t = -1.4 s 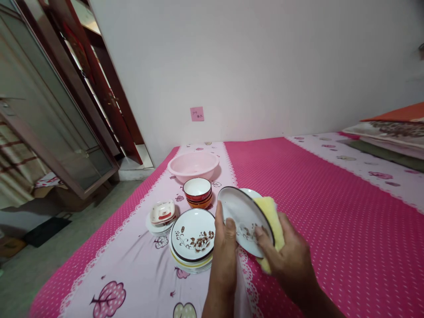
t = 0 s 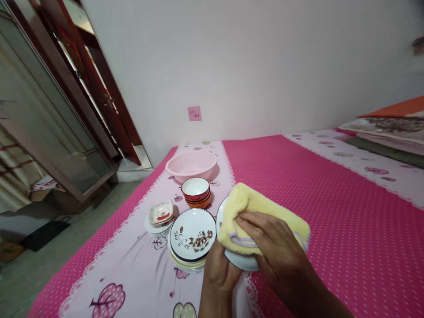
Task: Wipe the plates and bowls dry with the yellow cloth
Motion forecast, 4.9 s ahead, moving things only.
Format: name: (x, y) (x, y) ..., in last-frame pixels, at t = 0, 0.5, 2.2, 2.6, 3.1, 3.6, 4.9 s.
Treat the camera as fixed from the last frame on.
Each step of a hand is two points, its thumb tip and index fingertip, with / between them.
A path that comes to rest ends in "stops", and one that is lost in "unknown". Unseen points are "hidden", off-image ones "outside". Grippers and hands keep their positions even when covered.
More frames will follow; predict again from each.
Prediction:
yellow cloth: (260, 219) (260, 220) (248, 226) (260, 208) (282, 218) (284, 231) (282, 224)
white floral plate with dark rim: (241, 235) (225, 221) hidden (243, 230) (245, 233) (247, 235) (251, 233)
left hand: (229, 223)/(237, 214) (205, 217)/(217, 204) unknown
right hand: (255, 240)/(237, 221) (264, 232)/(244, 221) (246, 249)/(224, 232) (270, 223)/(256, 204) (274, 205)/(266, 203) (271, 212)/(258, 204) (264, 218)/(258, 207)

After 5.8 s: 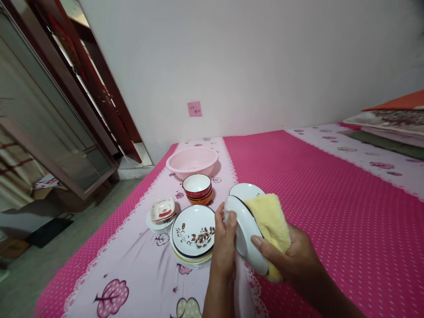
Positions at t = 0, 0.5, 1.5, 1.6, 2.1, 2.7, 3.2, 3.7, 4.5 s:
yellow cloth: (270, 230) (247, 233) (249, 228) (255, 219) (247, 248) (268, 213) (257, 265) (252, 293) (251, 286)
white floral plate with dark rim: (246, 235) (233, 228) (254, 225) (255, 231) (236, 221) (246, 226) (250, 226) (228, 221) (218, 219)
left hand: (231, 209)/(226, 201) (221, 206)/(237, 203) (228, 212)/(241, 205) (229, 212)/(244, 205) (213, 211)/(229, 211) (215, 210)/(236, 202) (217, 209)/(238, 203) (203, 211)/(212, 202) (200, 212)/(204, 202)
right hand: (251, 234)/(247, 222) (248, 248)/(247, 249) (246, 236)/(237, 230) (253, 228)/(243, 219) (258, 268)/(240, 254) (277, 224)/(269, 206) (276, 290)/(250, 286) (272, 302)/(256, 300) (238, 248)/(250, 266)

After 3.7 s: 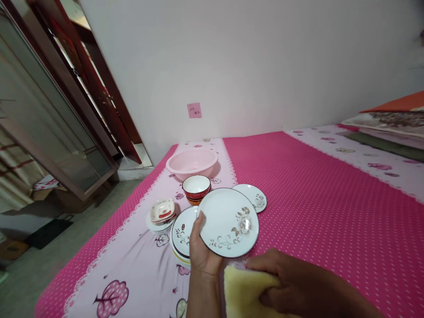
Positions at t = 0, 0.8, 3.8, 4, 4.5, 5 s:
yellow cloth: (250, 293) (250, 286) (260, 238) (260, 241) (259, 230) (259, 229)
white floral plate with dark rim: (228, 222) (218, 220) (248, 196) stops
left hand: (203, 212)/(211, 203) (199, 213)/(204, 203) (224, 214)/(234, 214) (232, 213)/(242, 214) (260, 223)/(268, 230) (267, 227)/(274, 233)
right hand: (270, 302)/(255, 300) (237, 248)/(249, 266) (254, 209)/(253, 211) (253, 210)/(253, 213) (262, 203)/(263, 202) (263, 204)/(264, 202)

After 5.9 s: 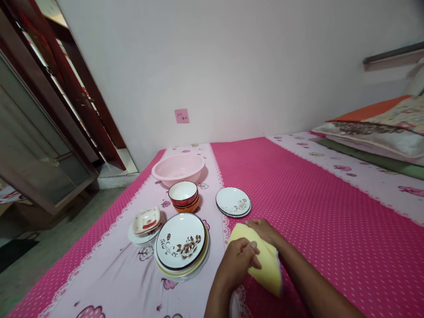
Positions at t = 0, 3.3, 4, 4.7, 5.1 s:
yellow cloth: (260, 258) (270, 290) (269, 286) (270, 287) (272, 289)
white floral plate with dark rim: (180, 240) (180, 240) (180, 241) (174, 254) (197, 314)
right hand: (242, 222)/(243, 224) (278, 286)/(267, 263) (279, 279)/(269, 259) (279, 279)/(271, 265) (279, 284)/(271, 268)

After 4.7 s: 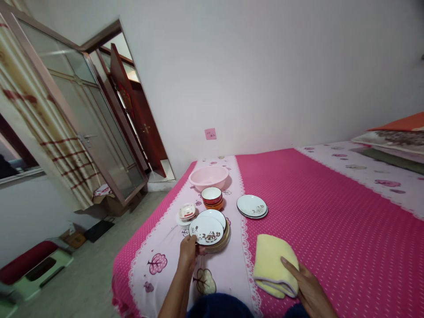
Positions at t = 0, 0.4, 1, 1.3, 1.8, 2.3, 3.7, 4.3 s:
yellow cloth: (275, 266) (275, 266) (278, 264) (285, 260) (264, 259) (265, 261) (286, 247) hidden
white floral plate with dark rim: (206, 231) (220, 258) (243, 266) (244, 259) (246, 261) (246, 261) (249, 255) (252, 259)
left hand: (197, 231)/(199, 233) (212, 270)/(210, 253) (235, 282)/(237, 255) (240, 276)/(241, 251) (242, 278)/(240, 252) (242, 275)/(240, 251) (221, 250)/(236, 237) (220, 251)/(240, 237)
right hand: (279, 258)/(279, 254) (278, 260)/(278, 255) (283, 259)/(278, 255) (293, 254)/(298, 247) (265, 261)/(269, 250) (268, 265)/(269, 256) (277, 261)/(278, 255) (278, 265)/(277, 255)

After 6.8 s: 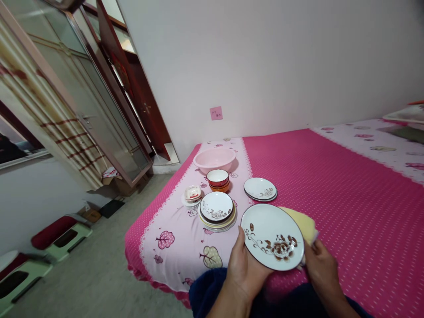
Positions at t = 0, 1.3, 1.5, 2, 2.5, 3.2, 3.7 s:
yellow cloth: (301, 227) (288, 225) (272, 245) (260, 231) (274, 225) (266, 242) (268, 224)
white floral plate with dark rim: (272, 237) (259, 234) stops
left hand: (242, 226)/(265, 221) (239, 224)/(252, 222) (241, 225)/(255, 222) (240, 225)/(252, 225) (241, 227)/(256, 223) (241, 226)/(258, 227) (241, 227)/(255, 223)
right hand: (297, 237)/(298, 233) (295, 231)/(293, 222) (278, 261)/(267, 252) (259, 245)/(245, 232) (281, 241)/(264, 230) (263, 258)/(248, 243) (263, 233)/(252, 222)

